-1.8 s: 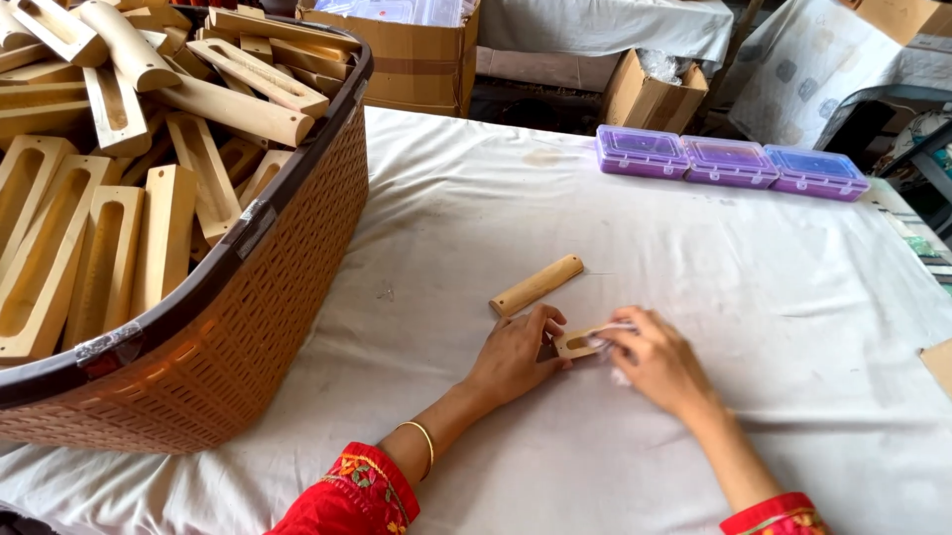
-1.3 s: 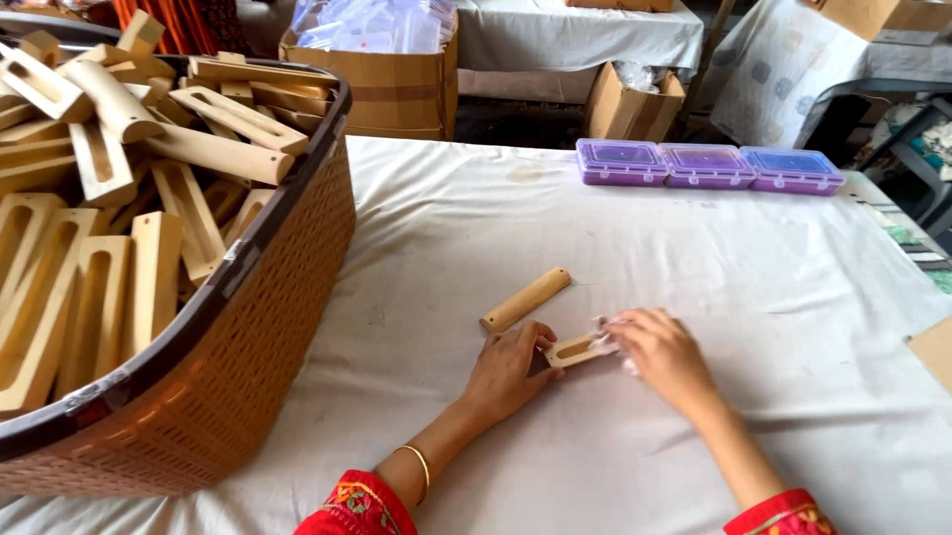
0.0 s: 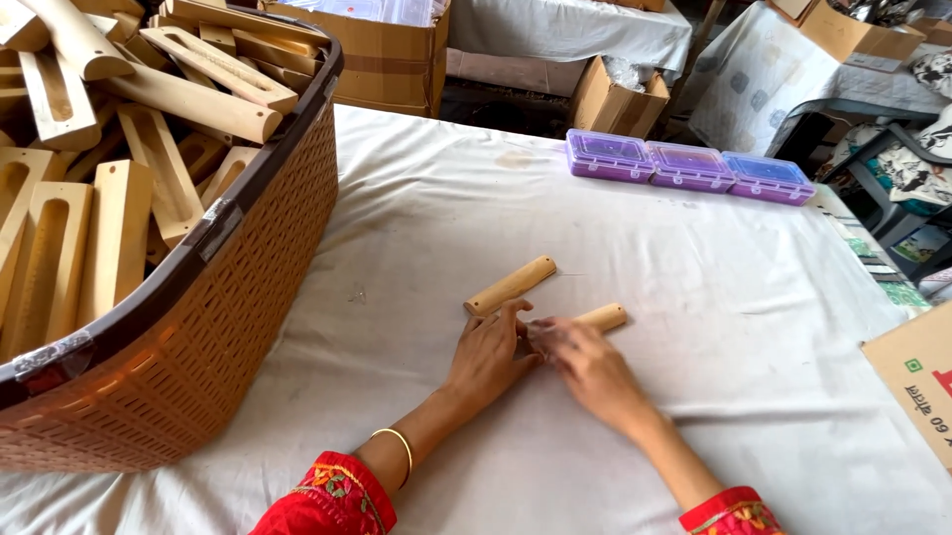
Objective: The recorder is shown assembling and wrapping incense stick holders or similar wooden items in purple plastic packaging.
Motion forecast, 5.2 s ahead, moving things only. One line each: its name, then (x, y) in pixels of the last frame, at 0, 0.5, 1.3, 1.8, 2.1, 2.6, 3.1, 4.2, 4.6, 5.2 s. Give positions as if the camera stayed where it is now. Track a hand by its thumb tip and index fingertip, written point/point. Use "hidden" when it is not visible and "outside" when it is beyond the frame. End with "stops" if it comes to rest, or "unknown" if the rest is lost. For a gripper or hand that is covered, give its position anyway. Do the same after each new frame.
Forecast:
slotted wooden holder half: (580, 325) (576, 336) (684, 308) stops
slotted wooden holder half: (510, 285) (510, 285) (527, 301) (571, 345) (576, 340) (575, 341) (575, 340) (585, 337) stops
small pale pink rag: (543, 340) (569, 343) (682, 340) (579, 372) (568, 331) (599, 363) (610, 358) (614, 377) (618, 344) (634, 335)
left hand: (539, 361)/(529, 311) (535, 352)/(522, 318) (506, 334)/(507, 309) (538, 373)/(534, 303) (538, 372)/(532, 304) (538, 372)/(529, 302) (539, 371)/(532, 303) (539, 369)/(532, 339) stops
right hand: (566, 353)/(550, 330) (582, 348)/(563, 319) (682, 330)/(697, 302) (573, 355)/(554, 336) (572, 349)/(562, 330) (607, 345)/(590, 326) (617, 341)/(596, 322) (596, 345)/(580, 322) (613, 342)/(593, 316) (630, 335)/(614, 312)

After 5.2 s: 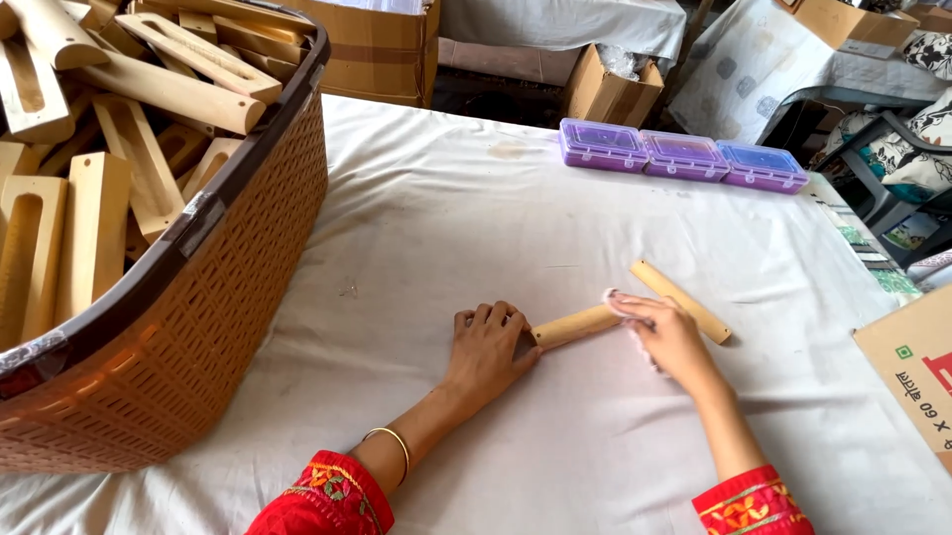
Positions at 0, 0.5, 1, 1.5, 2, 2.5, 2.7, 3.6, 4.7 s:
small pale pink rag: (631, 324) (643, 338) (587, 312) (576, 332) (579, 337) (579, 336) (566, 338) (566, 340) (537, 338)
left hand: (536, 353)/(524, 331) (522, 332)/(518, 325) (538, 353)/(528, 307) (540, 352)/(526, 313) (540, 355)/(525, 315) (541, 359)/(524, 317) (539, 360)/(524, 316) (543, 357)/(526, 313) (540, 352)/(522, 309)
right hand: (626, 325)/(611, 302) (637, 343)/(633, 315) (595, 330)/(584, 308) (580, 335)/(571, 326) (585, 331)/(581, 311) (585, 333)/(581, 312) (564, 339)/(566, 311) (583, 339)/(571, 319) (559, 351)/(541, 337)

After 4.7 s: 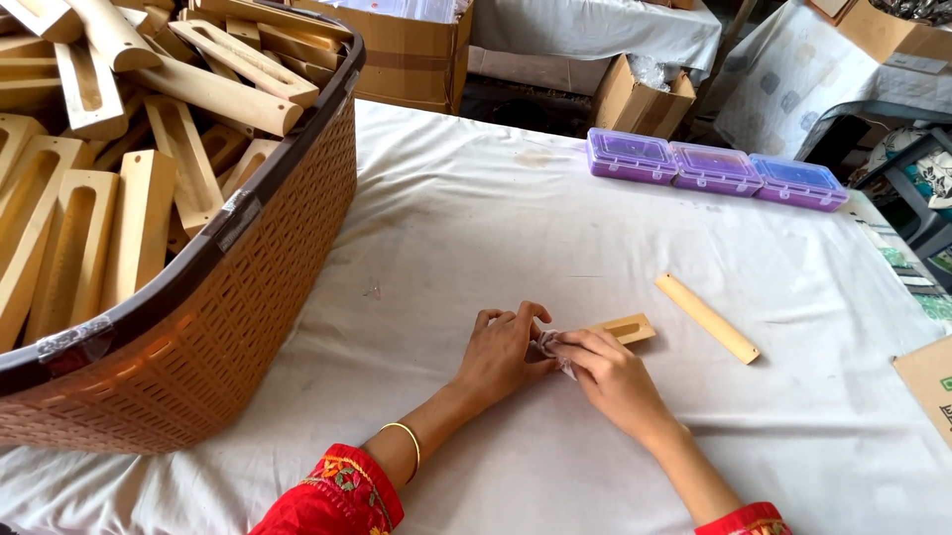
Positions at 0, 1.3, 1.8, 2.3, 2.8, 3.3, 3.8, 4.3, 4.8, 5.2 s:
small pale pink rag: (555, 349) (624, 336) (632, 340) (572, 349) (552, 355) (548, 358) (553, 346) (556, 349) (602, 328) (624, 338)
left hand: (557, 364)/(541, 320) (557, 369)/(543, 326) (557, 368)/(554, 329) (548, 356)/(551, 344) (545, 366)/(541, 347) (545, 362)/(529, 349) (548, 363)/(532, 347) (549, 358)/(535, 335) (524, 336)/(536, 322) (552, 357)/(550, 342)
right hand: (577, 363)/(560, 348) (627, 343)/(617, 336) (633, 344)/(620, 336) (580, 356)/(568, 338) (553, 378)/(550, 355) (557, 368)/(548, 350) (571, 364)/(556, 342) (569, 360)/(559, 341) (605, 338)/(595, 318) (621, 348)/(609, 335)

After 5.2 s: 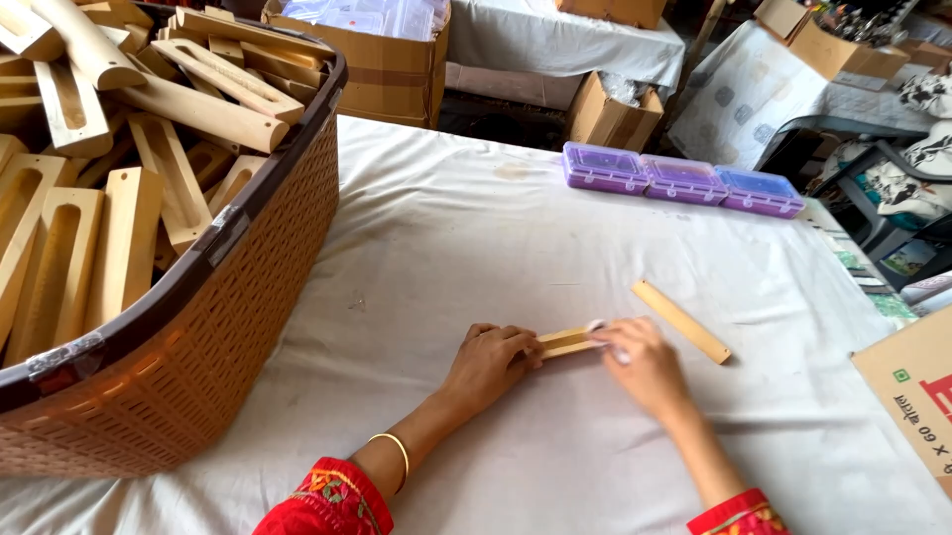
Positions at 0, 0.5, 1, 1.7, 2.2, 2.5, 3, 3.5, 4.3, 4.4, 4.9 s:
slotted wooden holder half: (681, 320) (681, 320) (675, 318) (577, 341) (576, 339) (577, 337) (577, 337) (576, 337) (576, 337) (576, 338) (575, 348)
slotted wooden holder half: (579, 340) (569, 347) (570, 346) (573, 353) (571, 352) (571, 350) (571, 352) (570, 352) (569, 351) (569, 352) (565, 359)
small pale pink rag: (608, 340) (622, 355) (790, 356) stops
left hand: (538, 361)/(536, 347) (529, 362)/(533, 325) (515, 351)/(522, 310) (524, 358)/(524, 316) (526, 349)/(526, 322) (527, 348)/(520, 317) (524, 347)/(512, 301) (525, 349)/(514, 308) (525, 349)/(512, 309) (524, 351)/(511, 311) (518, 359)/(506, 324)
right hand: (605, 350)/(593, 338) (611, 353)/(606, 343) (674, 331)/(689, 315) (591, 356)/(583, 330) (593, 359)/(589, 326) (607, 362)/(602, 326) (627, 364)/(620, 328) (626, 363)/(619, 329) (624, 361)/(617, 329) (624, 362)/(618, 329) (706, 300)/(708, 306)

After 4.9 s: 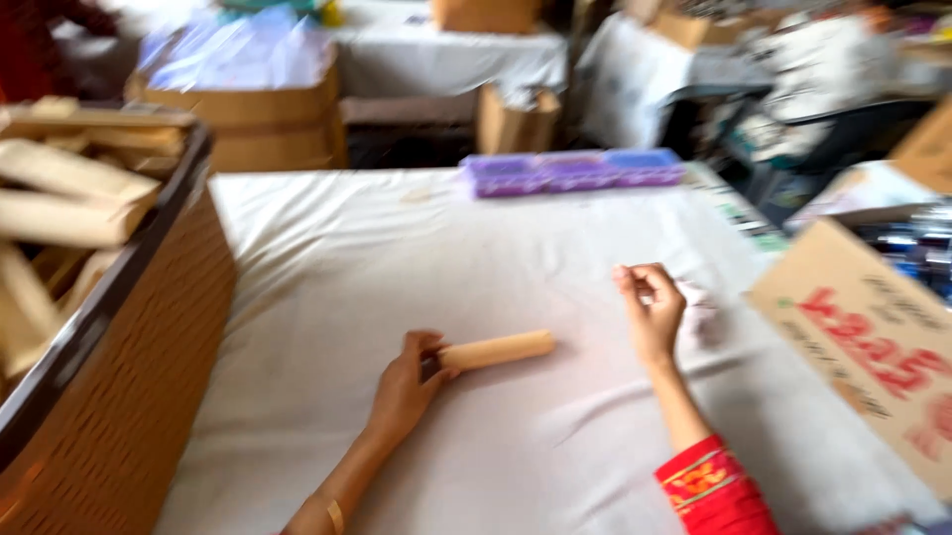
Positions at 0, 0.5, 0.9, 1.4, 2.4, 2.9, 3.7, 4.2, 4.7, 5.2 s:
slotted wooden holder half: (497, 349) (499, 351) (488, 344) (490, 346) (491, 335) (422, 288) (493, 292) (498, 352) (477, 320) (486, 356)
slotted wooden holder half: (498, 358) (501, 359) (489, 353) (492, 354) (493, 342) (426, 294) (497, 302) (498, 364) (479, 332) (486, 368)
purple foil wrapper: hidden outside outside outside outside (570, 328) (491, 346) (460, 345) (480, 337) (482, 341)
left hand: (452, 369)/(435, 337) (459, 372)/(442, 340) (447, 364)/(426, 331) (453, 364)/(430, 334) (461, 360)/(452, 335) (401, 316)/(385, 298) (439, 325)/(436, 301) (442, 351)/(453, 337) (428, 337)/(430, 322) (444, 367)/(444, 338)
right hand: (614, 274)/(618, 279) outside outside outside (834, 166)/(859, 131) (504, 338)/(508, 317) (450, 424)/(418, 371) (473, 421)/(432, 398) (518, 379)/(506, 356) (512, 380)/(507, 326)

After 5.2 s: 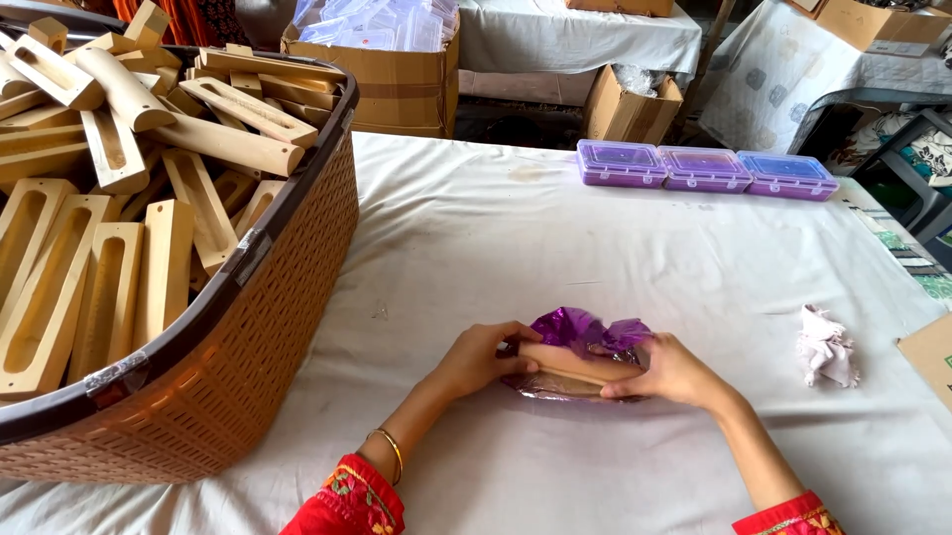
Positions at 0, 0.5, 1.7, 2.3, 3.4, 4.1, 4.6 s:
purple foil wrapper: (583, 348) (587, 352) (604, 353) (603, 352) (602, 360) (601, 357) (605, 364)
left hand: (537, 366)/(539, 337) (535, 344)/(533, 336) (559, 379)/(556, 365) (552, 362)/(554, 350) (564, 382)/(547, 336) (532, 336)/(530, 322) (530, 382)/(543, 382)
right hand: (605, 394)/(604, 337) (607, 398)/(605, 362) (604, 383)/(602, 361) (601, 379)/(608, 368) (617, 361)/(615, 352) (607, 361)/(607, 359) (628, 361)/(623, 352)

